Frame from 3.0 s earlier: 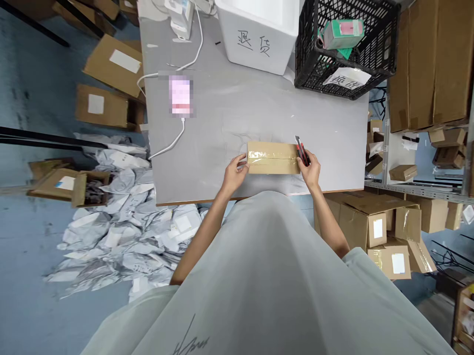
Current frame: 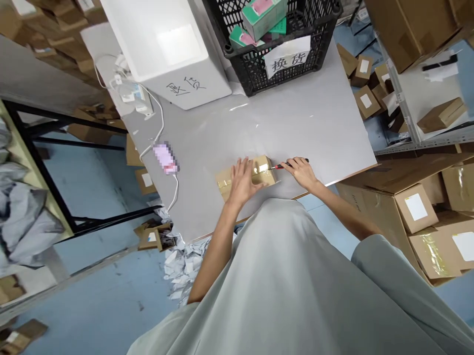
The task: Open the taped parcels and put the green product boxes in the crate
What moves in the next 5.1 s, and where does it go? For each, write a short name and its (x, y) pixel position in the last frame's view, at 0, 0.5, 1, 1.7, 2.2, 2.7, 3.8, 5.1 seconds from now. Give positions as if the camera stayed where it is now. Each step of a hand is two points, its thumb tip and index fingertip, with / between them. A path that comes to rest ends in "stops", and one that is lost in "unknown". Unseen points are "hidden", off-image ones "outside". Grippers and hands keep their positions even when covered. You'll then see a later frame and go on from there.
small taped cardboard box: (246, 177) (246, 178) (255, 167) (239, 178) (233, 181) (237, 180) (242, 182) (240, 178)
red and black utility knife: (285, 165) (282, 168) (294, 165) (240, 192) (227, 195) (220, 197) (232, 209) (250, 185)
left hand: (266, 184)/(255, 160) (273, 187)/(267, 154) (258, 194)/(221, 158) (215, 180)/(215, 174) (211, 184)/(213, 176) (213, 182)/(216, 175) (215, 182)/(218, 175) (229, 193)/(216, 171)
right hand: (291, 168)/(279, 164) (288, 171)/(280, 165) (291, 172)/(293, 158) (238, 198)/(239, 183) (228, 201)/(225, 186) (221, 207)/(224, 189) (239, 221)/(237, 202) (251, 192)/(250, 177)

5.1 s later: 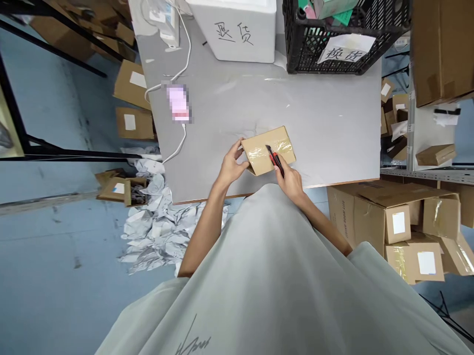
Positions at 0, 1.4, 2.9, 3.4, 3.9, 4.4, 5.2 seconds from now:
small taped cardboard box: (268, 151) (268, 148) (268, 151) (270, 150) (284, 145) (279, 149) (266, 155)
red and black utility knife: (276, 161) (301, 157) (297, 164) (314, 169) (324, 155) (314, 148) (264, 159)
left hand: (255, 161)/(245, 137) (284, 156)/(290, 145) (290, 169)/(291, 147) (295, 171)/(291, 139) (287, 166)/(292, 122) (264, 173)/(247, 133) (250, 172)/(240, 144)
right hand: (277, 167)/(277, 153) (301, 163)/(302, 147) (299, 176)/(299, 158) (313, 176)/(316, 162) (323, 161)/(323, 151) (314, 150)/(311, 152) (264, 163)/(263, 160)

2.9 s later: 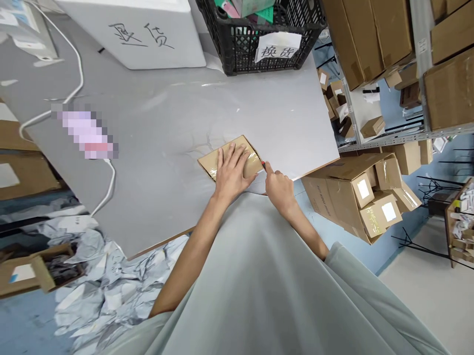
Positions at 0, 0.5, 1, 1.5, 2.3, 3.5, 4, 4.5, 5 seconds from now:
small taped cardboard box: (231, 163) (233, 161) (247, 152) (243, 157) (230, 167) (229, 165) (235, 164) (237, 164) (240, 163)
red and black utility knife: (265, 167) (283, 167) (288, 151) (277, 146) (229, 172) (211, 173) (234, 164) (277, 146) (284, 153)
left hand: (261, 174)/(254, 152) (266, 174)/(252, 144) (257, 172)/(248, 127) (234, 186)/(200, 150) (218, 189)/(195, 163) (216, 188)/(194, 161) (222, 184)/(200, 160) (227, 183)/(200, 160) (256, 162)/(251, 137)
right hand: (271, 178)/(266, 160) (285, 174)/(283, 160) (289, 157)/(287, 147) (278, 149)/(275, 151) (231, 176)/(229, 172) (213, 173)/(218, 173) (239, 161)/(241, 163) (278, 146)/(278, 147) (283, 154)/(277, 152)

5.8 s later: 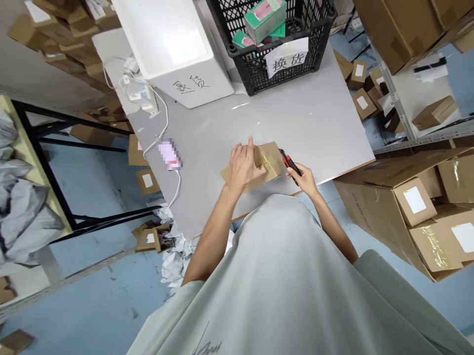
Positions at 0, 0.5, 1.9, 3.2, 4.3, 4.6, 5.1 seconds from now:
small taped cardboard box: (254, 167) (251, 168) (249, 168) (252, 166) (243, 161) stops
red and black utility knife: (290, 164) (249, 180) (234, 185) (292, 157) (275, 150) (274, 151) (270, 152)
left hand: (261, 167)/(254, 135) (236, 185)/(222, 163) (228, 170)/(229, 167) (236, 181)/(227, 170) (264, 150)/(258, 141) stops
right hand: (287, 167)/(285, 170) (246, 186)/(249, 179) (242, 192)/(243, 178) (291, 160)/(296, 160) (268, 157)/(275, 156) (268, 157)/(274, 154) (273, 158)/(270, 151)

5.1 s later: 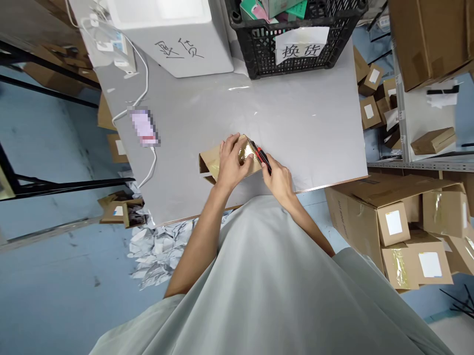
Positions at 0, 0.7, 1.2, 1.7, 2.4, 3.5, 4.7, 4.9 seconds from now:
small taped cardboard box: (229, 161) (228, 162) (230, 163) (231, 166) (234, 163) (213, 175) (235, 173) (232, 174)
red and black utility knife: (261, 157) (260, 158) (266, 170) (291, 163) (277, 152) (291, 170) stops
left hand: (255, 154)/(249, 139) (253, 157)/(250, 141) (248, 157)/(250, 142) (231, 155)/(234, 141) (210, 175)/(204, 164) (178, 180)/(188, 173) (212, 192)/(208, 183) (214, 192)/(209, 179)
right hand: (263, 164)/(261, 154) (259, 168)/(261, 157) (261, 182)/(260, 177) (288, 168)/(288, 167) (270, 150)/(270, 145) (232, 171)/(239, 167) (259, 181)/(261, 168) (257, 178)/(256, 166)

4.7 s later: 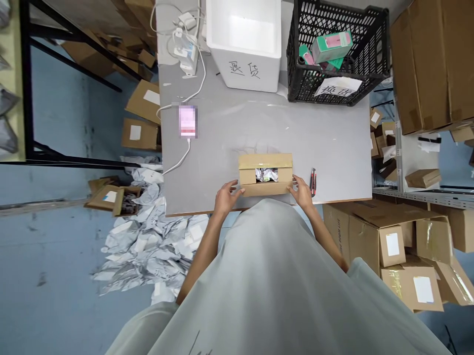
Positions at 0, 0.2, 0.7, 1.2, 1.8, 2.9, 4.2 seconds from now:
small taped cardboard box: (266, 175) (266, 175) (265, 168) (265, 164) (264, 170) stops
crumpled white packing paper: (266, 175) (266, 175) (266, 175) (266, 175) (266, 175) (267, 176) (198, 168)
left hand: (244, 188)/(239, 180) (248, 188)/(245, 176) (252, 167)/(243, 145) (262, 171)/(244, 146) (228, 171)/(230, 169) (267, 180)/(268, 171) (200, 170)/(206, 159)
right hand: (288, 185)/(290, 175) (287, 182)/(287, 172) (287, 162)/(289, 143) (275, 162)/(284, 144) (302, 170)/(303, 160) (273, 180)/(272, 170) (213, 170)/(213, 163)

